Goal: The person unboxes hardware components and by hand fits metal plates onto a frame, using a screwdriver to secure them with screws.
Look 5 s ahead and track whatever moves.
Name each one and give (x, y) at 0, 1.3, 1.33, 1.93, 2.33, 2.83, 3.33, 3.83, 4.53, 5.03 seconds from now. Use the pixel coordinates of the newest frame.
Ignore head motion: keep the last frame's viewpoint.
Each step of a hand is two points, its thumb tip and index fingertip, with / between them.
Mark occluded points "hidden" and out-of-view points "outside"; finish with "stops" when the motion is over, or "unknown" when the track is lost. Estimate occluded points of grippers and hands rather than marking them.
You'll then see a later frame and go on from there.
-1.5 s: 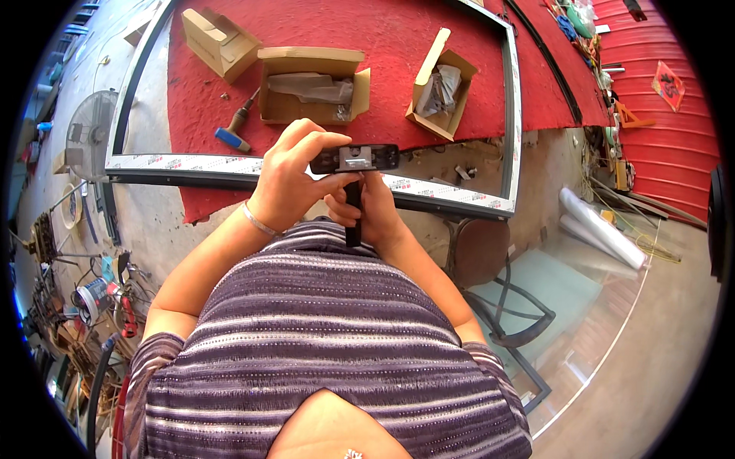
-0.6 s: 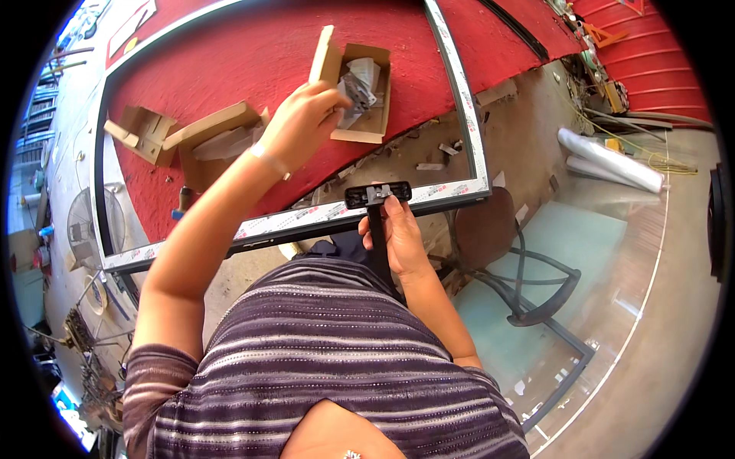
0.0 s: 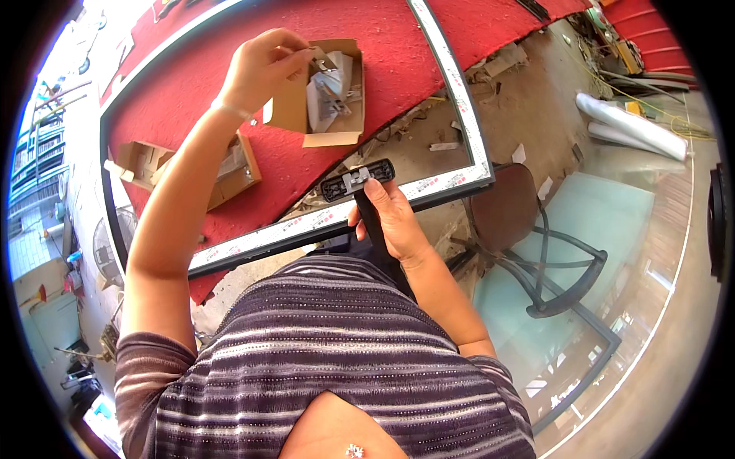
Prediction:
black window handle: (364, 197) (255, 238) (255, 237) (255, 235) (252, 234) (251, 243) (248, 248) (248, 250) (249, 251) (256, 244)
slotted silver metal plate: (323, 61) (196, 227) (195, 228) (194, 224) (200, 224) (232, 221) (212, 229) (223, 227) (232, 226) (247, 221)
left hand: (308, 60)/(307, 58) (200, 251)/(201, 227) (200, 250)/(199, 228) (186, 230)/(194, 224) (188, 231)/(199, 224) (201, 232)/(224, 224) (206, 234)/(212, 227) (204, 238)/(217, 233) (215, 237)/(230, 237) (207, 241)/(209, 233)
right hand: (373, 178)/(360, 181) (246, 224)/(251, 219) (247, 224)/(252, 219) (246, 219)/(249, 209) (244, 218)/(247, 207) (242, 223)/(245, 205) (237, 228)/(241, 211) (237, 227)/(239, 208) (241, 234)/(240, 208) (258, 215)/(246, 208)

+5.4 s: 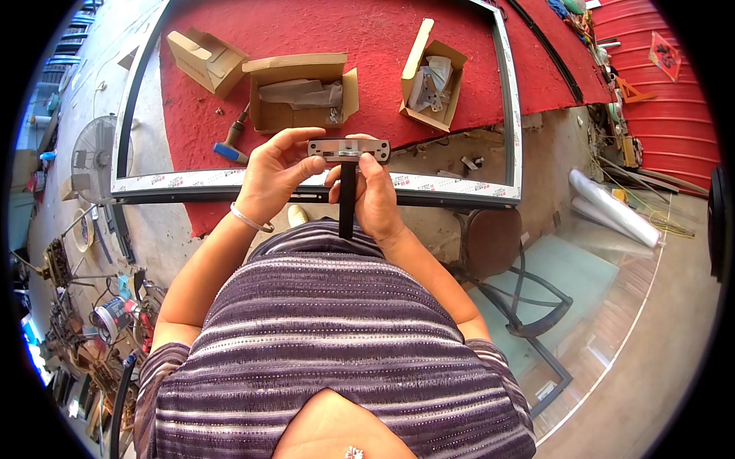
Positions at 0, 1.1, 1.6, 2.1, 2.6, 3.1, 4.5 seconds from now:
black window handle: (348, 174) (343, 176) (343, 181) (343, 185) (314, 175) (307, 200) (337, 237)
slotted silver metal plate: (348, 150) (339, 151) (342, 154) (343, 156) (322, 147) (329, 190) (345, 244)
left hand: (326, 159)/(324, 129) (313, 167)/(321, 134) (338, 167)/(348, 141) (339, 156)/(350, 121) (299, 138)/(301, 144) (295, 156)/(304, 155) (253, 184)/(252, 157)
right hand: (370, 149)/(348, 139) (386, 135)/(343, 134) (379, 139)/(337, 143) (373, 140)/(339, 139) (353, 139)/(325, 129) (329, 185)/(318, 179) (346, 249)/(348, 238)

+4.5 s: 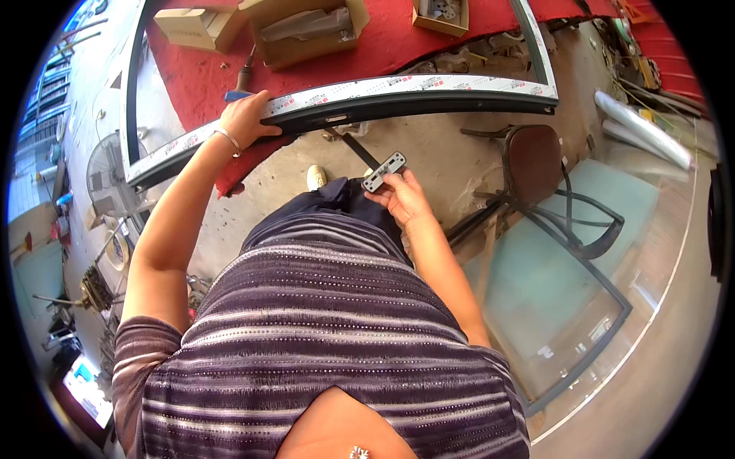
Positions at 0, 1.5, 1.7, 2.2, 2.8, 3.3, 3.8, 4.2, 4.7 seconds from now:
black window handle: (373, 164) (334, 134) (334, 135) (333, 137) (334, 135) (330, 137) (328, 139) (330, 139) (382, 174)
slotted silver metal plate: (384, 171) hidden hidden hidden hidden hidden hidden hidden (391, 188)
left hand: (271, 126)/(266, 99) (286, 135)/(277, 105) (285, 135)/(278, 103) (284, 134)/(276, 103) (281, 139)/(277, 110) (281, 141)/(279, 111) (282, 140)/(277, 111) (282, 140)/(278, 110) (284, 131)/(288, 96)
right hand: (385, 175)/(386, 164) (337, 132)/(347, 125) (338, 128)/(348, 122) (337, 130)/(347, 122) (334, 130)/(344, 117) (335, 138)/(345, 120) (336, 138)/(342, 119) (338, 139)/(342, 125) (394, 189)/(395, 174)

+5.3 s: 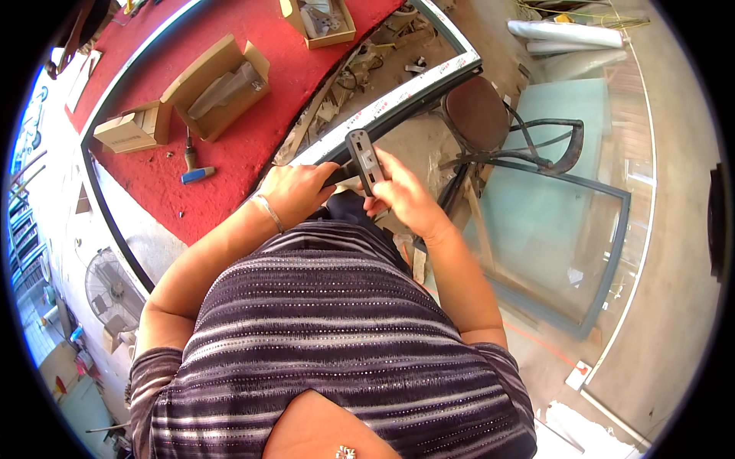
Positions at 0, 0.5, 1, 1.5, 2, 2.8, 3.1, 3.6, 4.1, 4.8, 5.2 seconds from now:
black window handle: (350, 169) (329, 182) (299, 187) (298, 183) (285, 161) (243, 185) (245, 182) (247, 179) (248, 177) (250, 171) (249, 167)
slotted silver metal plate: (366, 163) (345, 173) (329, 184) (313, 167) (289, 138) (258, 171) (247, 177) (247, 175) (249, 171) (250, 166) (251, 163)
left hand: (330, 188)/(333, 167) (309, 198)/(312, 176) (286, 206)/(293, 188) (290, 206)/(285, 191) (289, 182)/(282, 170) (245, 191)/(233, 164) (247, 190)/(238, 170) (244, 188)/(235, 168) (246, 185)/(237, 165) (243, 179)/(235, 159) (243, 171)/(231, 153)
right hand: (374, 177)/(369, 149) (340, 187)/(344, 157) (340, 211)/(312, 163) (314, 189)/(306, 152) (282, 150)/(297, 130) (267, 147)/(247, 160) (263, 151)/(242, 159) (262, 149)/(242, 154) (266, 144)/(245, 151) (264, 139)/(250, 146) (267, 135)/(252, 140)

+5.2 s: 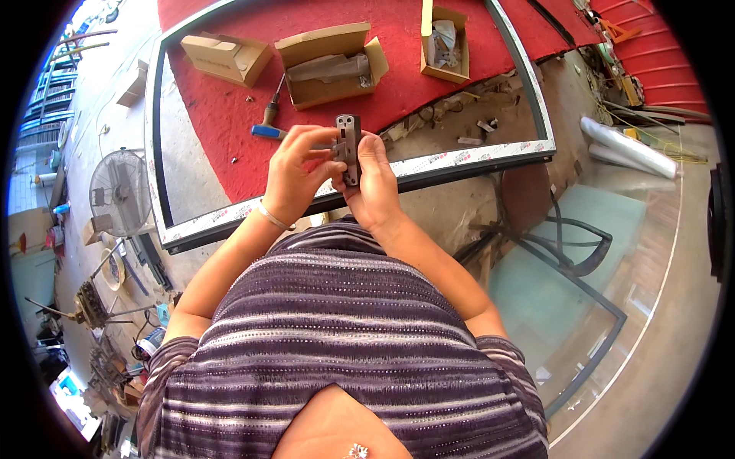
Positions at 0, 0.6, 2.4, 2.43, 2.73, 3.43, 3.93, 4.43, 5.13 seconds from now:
black window handle: (343, 153) (343, 154) (319, 118) (307, 121) (298, 124) (291, 118) (278, 119) (297, 108) (313, 101)
slotted silver metal plate: (347, 149) (346, 150) hidden hidden hidden hidden hidden (273, 120) (312, 115)
left hand: (337, 153)/(336, 131) (327, 134)/(330, 126) (273, 118)/(307, 110) (273, 118)/(307, 108) (269, 124)/(293, 118) (294, 133)/(296, 125) (284, 130)/(288, 124) (270, 123)/(277, 127) (308, 125)/(302, 130)
right hand: (373, 134)/(355, 130) (368, 134)/(348, 133) (304, 139)/(297, 123) (302, 139)/(293, 125) (296, 129)/(294, 116) (291, 125)/(291, 118) (280, 119)/(277, 112) (301, 94)/(297, 93) (330, 114)/(325, 97)

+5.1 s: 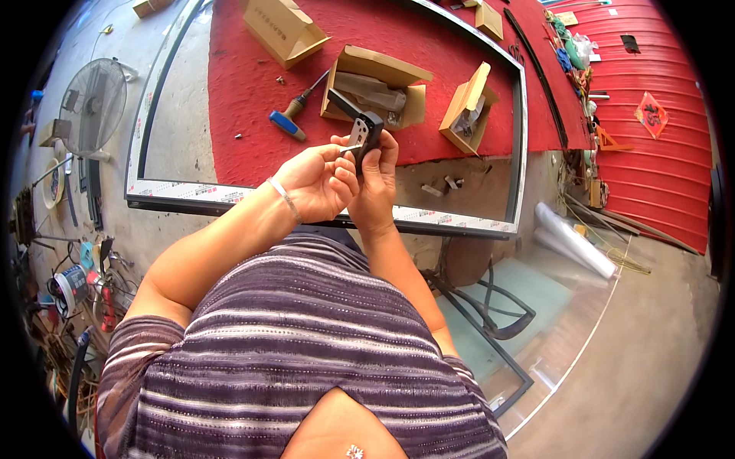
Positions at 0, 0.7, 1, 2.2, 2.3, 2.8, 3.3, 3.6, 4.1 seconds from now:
black window handle: (364, 126) (371, 158) (361, 162) (362, 172) (363, 174) (366, 174) (361, 171) (369, 171) (356, 171)
slotted silver metal plate: (357, 139) (368, 157) (359, 161) (361, 170) (360, 172) (365, 172) (373, 173) (389, 175) (374, 175)
left hand: (344, 144)/(345, 150) (355, 172)/(363, 142) (352, 169)/(367, 149) (355, 175)/(369, 156) (352, 175)/(368, 156) (356, 175)/(373, 157) (349, 138)/(369, 113) (320, 165)/(335, 143) (315, 167)/(328, 144)
right hand: (377, 148)/(375, 127) (385, 156)/(379, 140) (381, 158)/(371, 140) (382, 170)/(370, 154) (381, 172)/(370, 156) (386, 173)/(375, 158) (386, 174)/(380, 157) (404, 178)/(391, 159) (387, 178)/(377, 153)

